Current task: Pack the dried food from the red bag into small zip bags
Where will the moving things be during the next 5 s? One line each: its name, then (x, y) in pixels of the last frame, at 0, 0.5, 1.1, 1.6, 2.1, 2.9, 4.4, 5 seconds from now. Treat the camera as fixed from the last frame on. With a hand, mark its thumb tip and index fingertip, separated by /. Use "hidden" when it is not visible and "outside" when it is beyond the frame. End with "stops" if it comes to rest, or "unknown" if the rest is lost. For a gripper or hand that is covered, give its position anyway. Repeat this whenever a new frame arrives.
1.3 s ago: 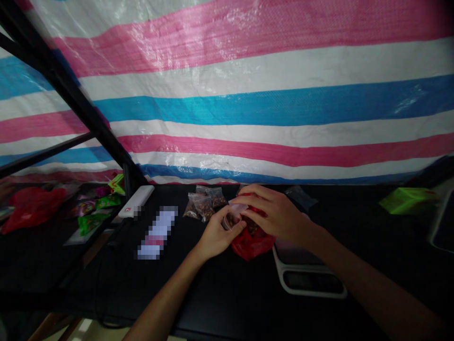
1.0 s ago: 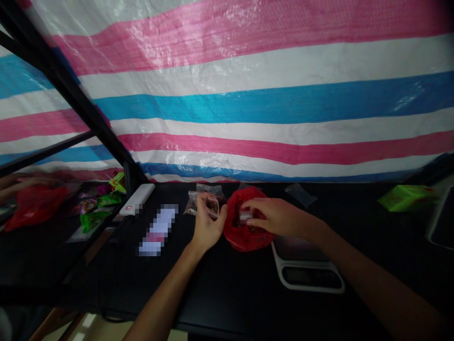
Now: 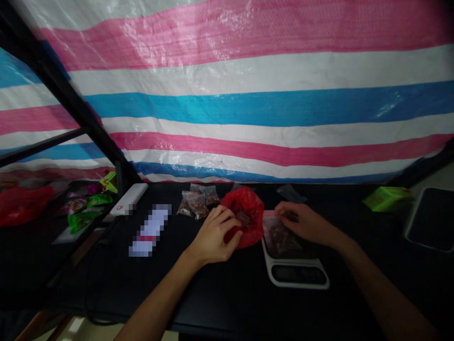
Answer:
small clear zip bag: (282, 237) (284, 235) (284, 235) (284, 235) (256, 229) (222, 216) (220, 214) (235, 224)
left hand: (240, 234)/(244, 230) (231, 228)/(224, 240) (227, 222)/(222, 234) (227, 221)/(221, 234) (247, 237)/(248, 224) (219, 220)/(224, 213) (226, 218)/(228, 208) (242, 229)/(243, 223)
right hand: (280, 218)/(277, 218) (295, 196)/(287, 194) (278, 209)/(270, 207) (274, 217)/(270, 219) (265, 215)/(261, 219) (265, 213)/(256, 207) (265, 216)/(255, 216) (250, 238)/(248, 234)

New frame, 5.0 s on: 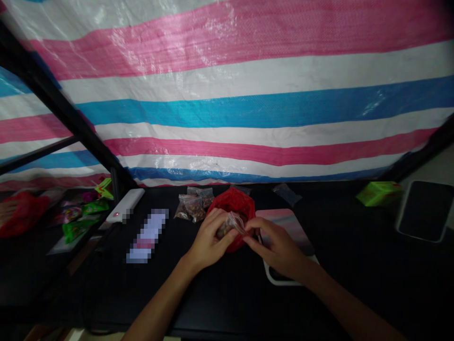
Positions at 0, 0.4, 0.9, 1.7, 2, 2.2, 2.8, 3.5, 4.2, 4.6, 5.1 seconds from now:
small clear zip bag: (231, 225) (281, 228) (282, 233) (282, 233) (281, 237) (283, 238) (224, 211) (226, 208) (225, 215) stops
left hand: (238, 230)/(239, 224) (239, 237)/(239, 221) (230, 228)/(236, 227) (222, 221)/(232, 225) (221, 220)/(230, 227) (221, 221)/(230, 227) (227, 216)/(228, 202) (223, 198)/(226, 197) (226, 209)/(227, 210) stops
right hand: (246, 239)/(244, 234) (279, 204)/(280, 207) (285, 202)/(278, 200) (280, 206)/(274, 205) (273, 216)/(270, 219) (276, 212)/(275, 217) (227, 198)/(222, 195) (230, 195)/(225, 187) (233, 207)/(232, 199) (232, 209)/(230, 198) (234, 209)/(234, 196)

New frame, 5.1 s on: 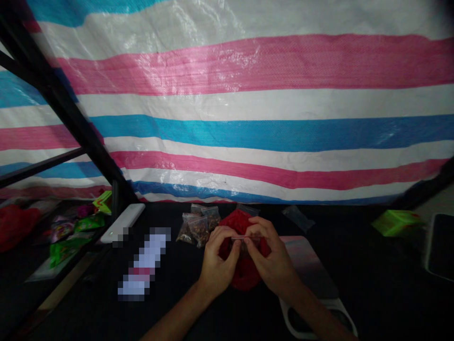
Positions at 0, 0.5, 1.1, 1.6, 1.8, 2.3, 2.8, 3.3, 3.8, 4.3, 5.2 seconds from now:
small clear zip bag: (241, 247) (241, 250) (200, 223) (192, 220) (195, 229) stops
small clear zip bag: (299, 218) (299, 218) (299, 218) (299, 218) (299, 218) (299, 218) (294, 217) (246, 240) (224, 230) (221, 240) (211, 228)
small clear plastic scoop cup: (250, 248) (250, 248) (250, 248) (249, 247) (249, 247) (249, 252) (249, 252) (249, 252) (249, 252) (250, 249) (243, 273)
left hand: (239, 238)/(240, 240) (238, 241)/(241, 244) (191, 209)/(195, 212) (211, 219)/(211, 219) (229, 241)/(228, 229) (230, 247)/(239, 241) (228, 233)/(234, 227) (250, 255)/(247, 227) (226, 224)/(223, 216) (228, 240)/(221, 237) (216, 230)/(215, 226)
right hand: (247, 236)/(248, 221) (245, 241)/(242, 226) (263, 225)/(256, 221) (248, 249)/(242, 243) (253, 250)/(237, 236) (266, 224)/(258, 220) (301, 217)/(295, 217) (259, 239)/(250, 237) (253, 241)/(243, 234) (253, 251)/(244, 244) (244, 286)/(232, 272)

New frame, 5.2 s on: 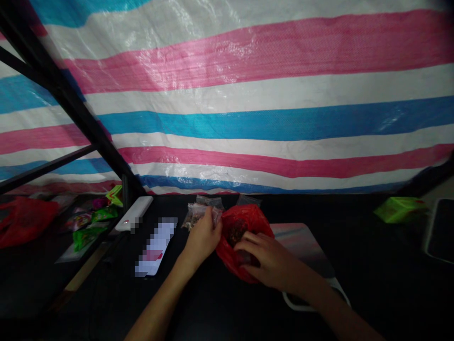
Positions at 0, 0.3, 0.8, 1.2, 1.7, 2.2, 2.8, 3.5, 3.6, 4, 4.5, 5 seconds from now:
red plastic bag of dried food: (243, 239) (241, 239) (246, 239) (249, 232) (246, 238) (250, 239) (246, 240) (242, 241) (239, 249) stops
small clear zip bag: (214, 216) (210, 241) (203, 231) (224, 245) (207, 240) (208, 236) (210, 233) (205, 235) (202, 247) (233, 228) (232, 232) (232, 235)
small clear plastic scoop cup: (244, 256) (239, 262) (252, 237) (249, 239) (252, 231) (253, 238) (249, 240) (249, 243) (246, 243) (244, 238) (246, 229) (240, 233)
left hand: (219, 219)/(218, 215) (222, 242)/(213, 238) (221, 245)/(218, 237) (239, 248)/(230, 233) (232, 239)/(227, 233) unknown
right hand: (246, 267)/(234, 255) (240, 272)/(231, 258) (251, 241)/(244, 232) (249, 242)/(243, 234) (257, 237)/(245, 228) (264, 245)/(246, 230) (253, 246)/(241, 233) (249, 245)/(242, 231) (247, 247)/(241, 233) (248, 248)/(245, 238) (250, 238)/(245, 224) (251, 238)/(240, 227)

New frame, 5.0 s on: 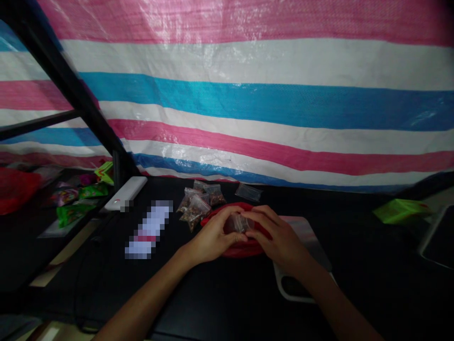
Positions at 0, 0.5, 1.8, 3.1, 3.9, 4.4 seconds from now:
small clear zip bag: (233, 224) (232, 228) (221, 215) (225, 214) (223, 214) (225, 223)
small clear plastic scoop cup: (241, 223) (242, 224) (244, 233) (248, 216) (252, 217) (250, 233)
left hand: (248, 238)/(246, 210) (249, 236)/(249, 215) (222, 225)/(229, 215) (235, 215)/(235, 205) (233, 214)/(233, 204) (234, 234)/(234, 224)
right hand: (252, 228)/(241, 216) (253, 227)/(247, 216) (248, 238)/(243, 230) (252, 224)/(250, 210) (260, 222)/(249, 212) (261, 238)/(250, 231)

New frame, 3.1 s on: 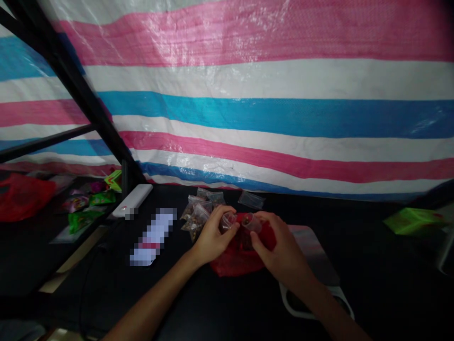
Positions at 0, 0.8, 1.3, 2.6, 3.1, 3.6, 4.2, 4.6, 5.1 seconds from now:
small clear zip bag: (228, 222) (226, 221) (227, 231) (226, 222) (232, 229) (232, 237) (230, 236) (220, 220) (224, 231)
small clear plastic scoop cup: (250, 224) (254, 225) (253, 241) (248, 240) (252, 229) (243, 235) (243, 236) (242, 246) (251, 237)
left hand: (237, 223)/(237, 213) (235, 221)/(235, 211) (236, 242)/(236, 232) (240, 229)/(236, 221) (244, 234)/(244, 222) (245, 245)/(248, 231) (247, 247)/(248, 234) (233, 223)/(230, 220) (233, 227)/(231, 224)
right hand: (254, 232)/(252, 218) (262, 230)/(251, 220) (265, 247)/(253, 240) (251, 244)/(246, 234) (252, 237)/(247, 220) (246, 244)/(240, 223) (246, 244)/(244, 228) (247, 250)/(242, 242) (254, 243)/(254, 235)

